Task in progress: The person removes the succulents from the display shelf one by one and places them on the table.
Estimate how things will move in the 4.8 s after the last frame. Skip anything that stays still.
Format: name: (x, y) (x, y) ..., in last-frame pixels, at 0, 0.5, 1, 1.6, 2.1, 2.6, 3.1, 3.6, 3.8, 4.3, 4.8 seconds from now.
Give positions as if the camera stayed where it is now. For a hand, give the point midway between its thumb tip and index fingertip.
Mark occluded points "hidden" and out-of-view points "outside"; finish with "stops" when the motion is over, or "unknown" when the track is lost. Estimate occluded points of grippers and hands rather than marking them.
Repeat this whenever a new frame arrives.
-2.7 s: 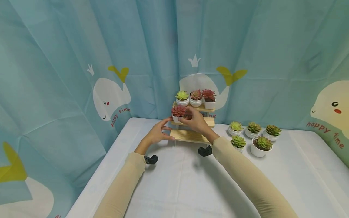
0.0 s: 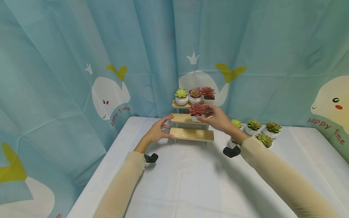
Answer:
red succulent in white pot: (197, 112) (212, 113) (238, 115) (263, 119) (277, 124) (285, 133) (284, 142) (282, 144) stops
right hand: (199, 113) (215, 113) (241, 115) (267, 121) (280, 125) (287, 135) (286, 144) (285, 146) (286, 146) stops

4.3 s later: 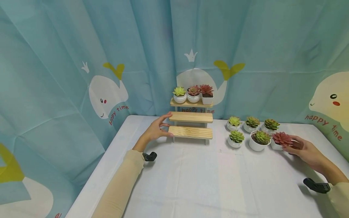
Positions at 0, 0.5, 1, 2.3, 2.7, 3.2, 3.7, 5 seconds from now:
right hand: (284, 143) (286, 143) (291, 138) (266, 109) (249, 102) (231, 97) (217, 94) (210, 96)

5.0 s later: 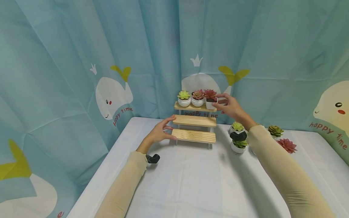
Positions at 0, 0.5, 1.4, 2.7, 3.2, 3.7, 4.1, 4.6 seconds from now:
red succulent in square white pot: (211, 99) (212, 100) (219, 106) (243, 140) (245, 153) (243, 159) stops
right hand: (214, 100) (215, 100) (223, 108) (250, 143) (251, 157) (249, 162) stops

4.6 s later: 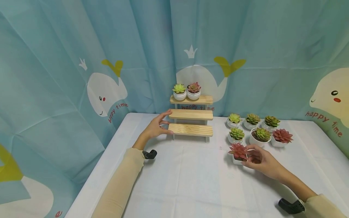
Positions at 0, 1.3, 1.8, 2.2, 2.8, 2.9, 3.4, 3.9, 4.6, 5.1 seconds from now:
right hand: (245, 157) (248, 156) (256, 144) (259, 129) (252, 116) (250, 114) (233, 102) (219, 97) (214, 95) (203, 91)

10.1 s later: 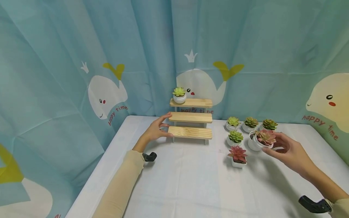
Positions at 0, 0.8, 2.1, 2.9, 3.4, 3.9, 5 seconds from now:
pink-green succulent in round ribbed pot: (264, 140) (267, 156) (265, 161) stops
right hand: (267, 143) (269, 158) (267, 165) (267, 165) (272, 164) (278, 156) (277, 89)

